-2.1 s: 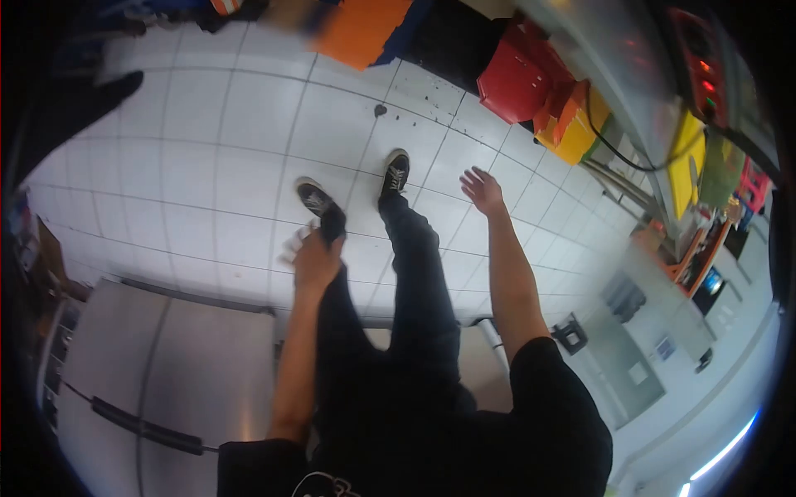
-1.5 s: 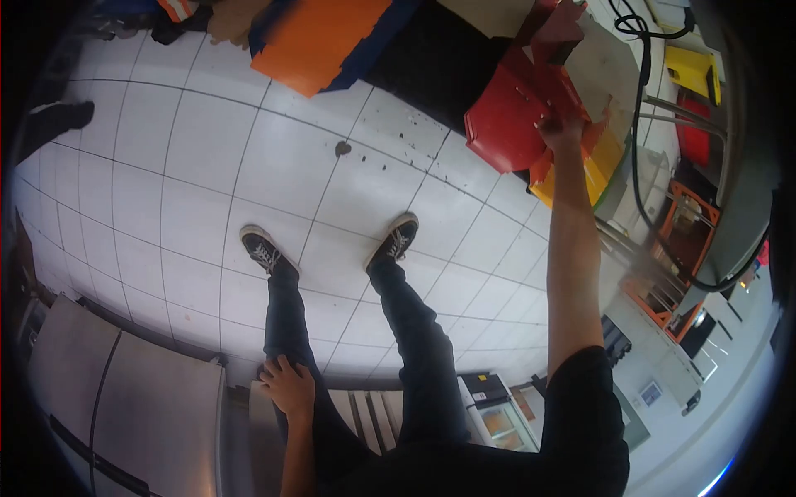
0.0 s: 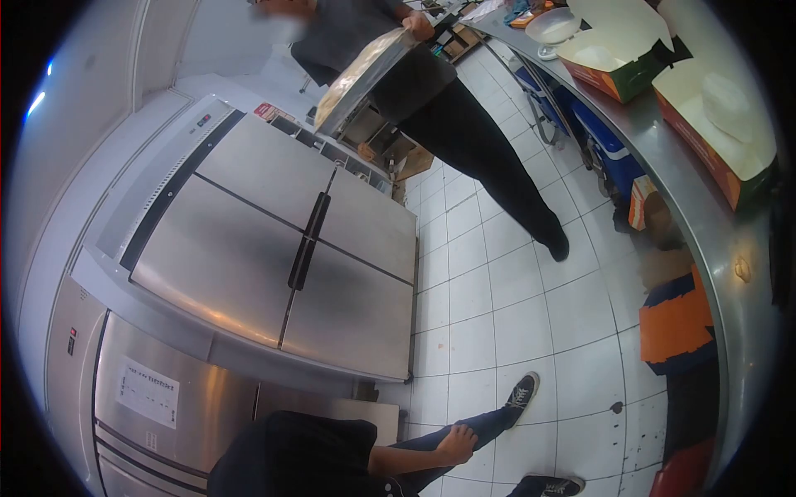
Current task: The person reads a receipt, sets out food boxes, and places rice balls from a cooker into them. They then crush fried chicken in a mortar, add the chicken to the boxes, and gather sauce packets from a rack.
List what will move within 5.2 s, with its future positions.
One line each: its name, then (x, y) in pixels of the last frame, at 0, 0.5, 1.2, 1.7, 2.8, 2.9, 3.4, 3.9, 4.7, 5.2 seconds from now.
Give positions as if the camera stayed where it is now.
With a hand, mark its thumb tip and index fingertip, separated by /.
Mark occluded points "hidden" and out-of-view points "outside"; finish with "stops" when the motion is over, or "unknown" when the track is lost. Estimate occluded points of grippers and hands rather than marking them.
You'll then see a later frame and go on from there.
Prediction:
white wrapped rice ball: (728, 102) (728, 102) (728, 102) (728, 102) (727, 128) (737, 140) hidden hidden hidden (747, 332)
left hand: (470, 446)/(471, 436) (469, 446)/(469, 435) (432, 470)/(444, 465) (389, 481)/(455, 436) unknown

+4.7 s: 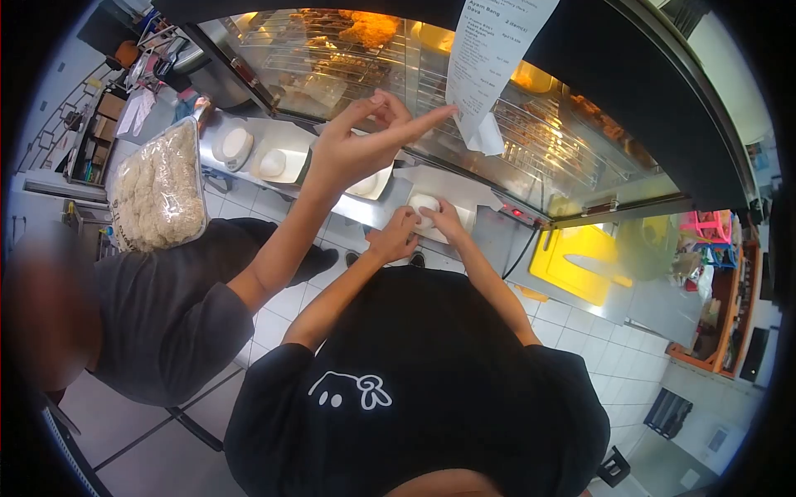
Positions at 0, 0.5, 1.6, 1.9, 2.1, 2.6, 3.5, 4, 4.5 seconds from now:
orange and green food box with white interior: (368, 178) (368, 178) (346, 164) (344, 165) (344, 167) (333, 172) (343, 177) stops
orange and green food box with white interior: (281, 159) (281, 159) (289, 158) (304, 164) stops
white wrapped rice ball: (423, 207) (418, 214) hidden hidden hidden hidden (404, 223) stops
white wrapped rice ball: (362, 184) (362, 184) (355, 174) (348, 177) (347, 173) (357, 189) (347, 183) stops
white wrapped rice ball: (272, 164) hidden (280, 159) (296, 166) (297, 165) (311, 178) (290, 171) stops
left hand: (415, 235)/(421, 218) (412, 227)/(395, 200) (285, 161)/(273, 147) (298, 169)/(288, 151) (297, 169)/(288, 152) (316, 181)/(317, 158) (399, 234)/(409, 209) (407, 234)/(418, 203) (403, 231)/(412, 212)
right hand: (421, 205)/(428, 199) (415, 210)/(433, 198) (350, 186)/(360, 158) (349, 189)/(340, 160) (341, 184)/(338, 157) (347, 195)/(356, 171) (406, 226)/(410, 193) (416, 240)/(413, 217) (412, 233)/(414, 218)

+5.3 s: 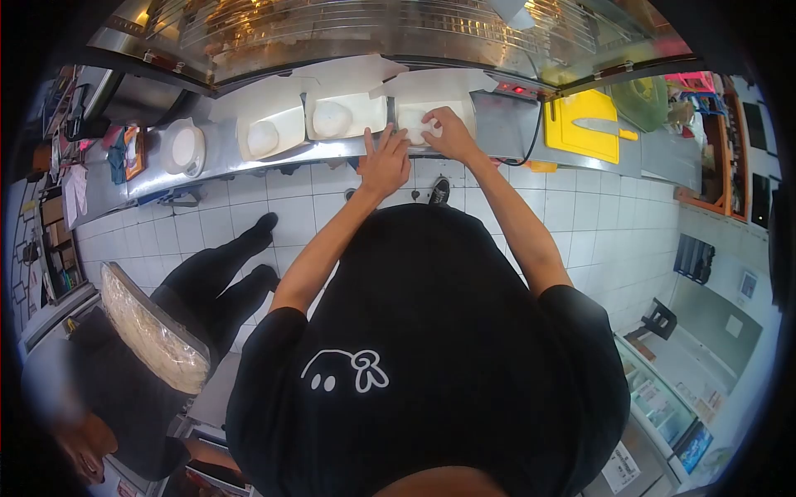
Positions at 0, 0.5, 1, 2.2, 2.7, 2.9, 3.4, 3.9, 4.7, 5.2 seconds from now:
left hand: (404, 155)/(407, 139) (414, 137)/(414, 106) (418, 138)/(416, 108) (354, 192)/(355, 189) (388, 142)/(395, 134) (362, 187)/(394, 171) outside (331, 157)/(330, 148) (243, 113)/(251, 122) (247, 116)/(250, 121)
right hand: (424, 133)/(426, 119) (420, 131)/(420, 107) (428, 128)/(427, 114) (531, 59)/(551, 29) outside unknown

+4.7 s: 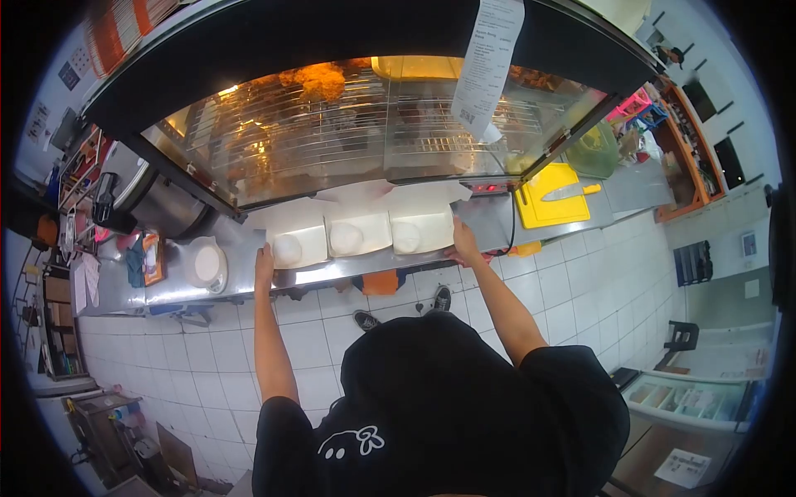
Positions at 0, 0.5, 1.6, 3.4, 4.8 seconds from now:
left hand: (263, 237)/(269, 246) (267, 240)/(268, 245) (434, 293)/(429, 291) unknown
right hand: (456, 213)/(451, 222) (454, 214)/(457, 221) (540, 167)/(534, 169) (511, 291)/(507, 288) (467, 301)/(463, 298)

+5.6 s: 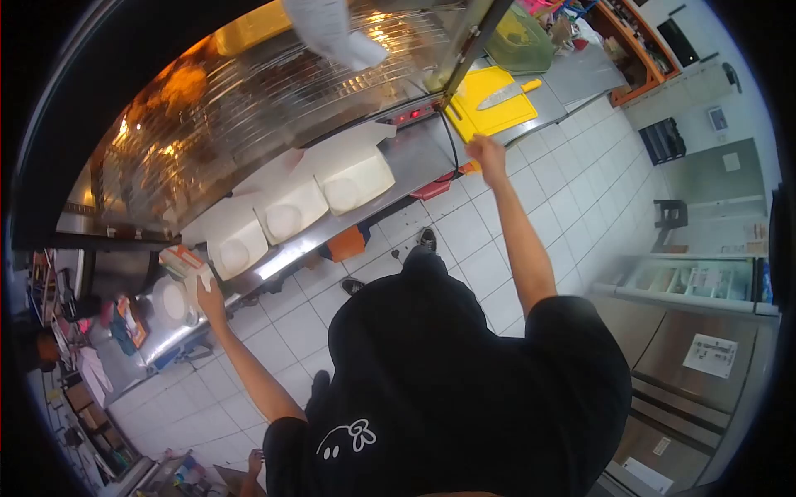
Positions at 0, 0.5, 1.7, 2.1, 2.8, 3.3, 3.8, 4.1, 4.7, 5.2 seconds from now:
piece of fried chicken: hidden hidden hidden hidden hidden hidden hidden hidden (280, 228) (505, 40)
left hand: (210, 275)/(199, 270) (391, 182)/(392, 176) (462, 177)/(461, 175) (419, 255)/(414, 248) (140, 208)/(132, 215) (283, 308)/(288, 308) (360, 363)/(364, 363) (325, 345)/(329, 341) (369, 347)/(368, 345) (379, 273)/(381, 276)
right hand: (476, 136)/(470, 133) (442, 74)/(445, 81) (500, 115)/(449, 105) (420, 150)/(358, 156) (350, 191)/(331, 190) (145, 178)/(146, 154) (146, 158)/(151, 138) (153, 157)/(149, 139) (288, 230)/(283, 205) (501, 41)/(506, 37)

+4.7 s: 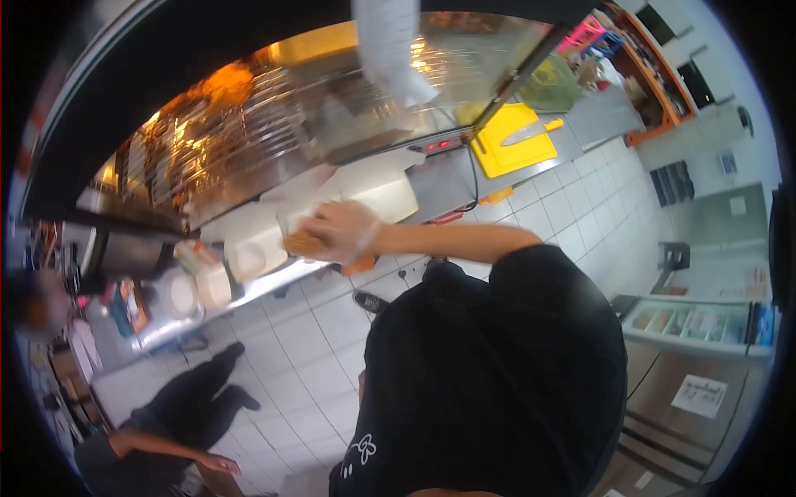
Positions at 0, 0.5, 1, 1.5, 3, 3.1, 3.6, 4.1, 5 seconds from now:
piece of fried chicken: (302, 242) (533, 81) (465, 49) stops
dark stone pestle: hidden (505, 63) (489, 59) (484, 55) (482, 56) (485, 57) (492, 55) (482, 68) (482, 68)
left hand: (366, 363)/(365, 361) (386, 294)/(387, 296) (464, 295)/(461, 301) (469, 254)/(465, 258) (486, 272)/(484, 275) (487, 271)/(484, 273) (484, 269)/(480, 271) (475, 273)/(471, 274) (485, 285)/(482, 288)
right hand: (312, 246)/(310, 221) (530, 82)/(536, 78) (488, 50)/(491, 44) (492, 60)/(485, 48) (483, 50)/(469, 45) (488, 52)/(477, 46) (489, 51)/(481, 43) (485, 50)/(483, 52) (481, 46)/(477, 43)

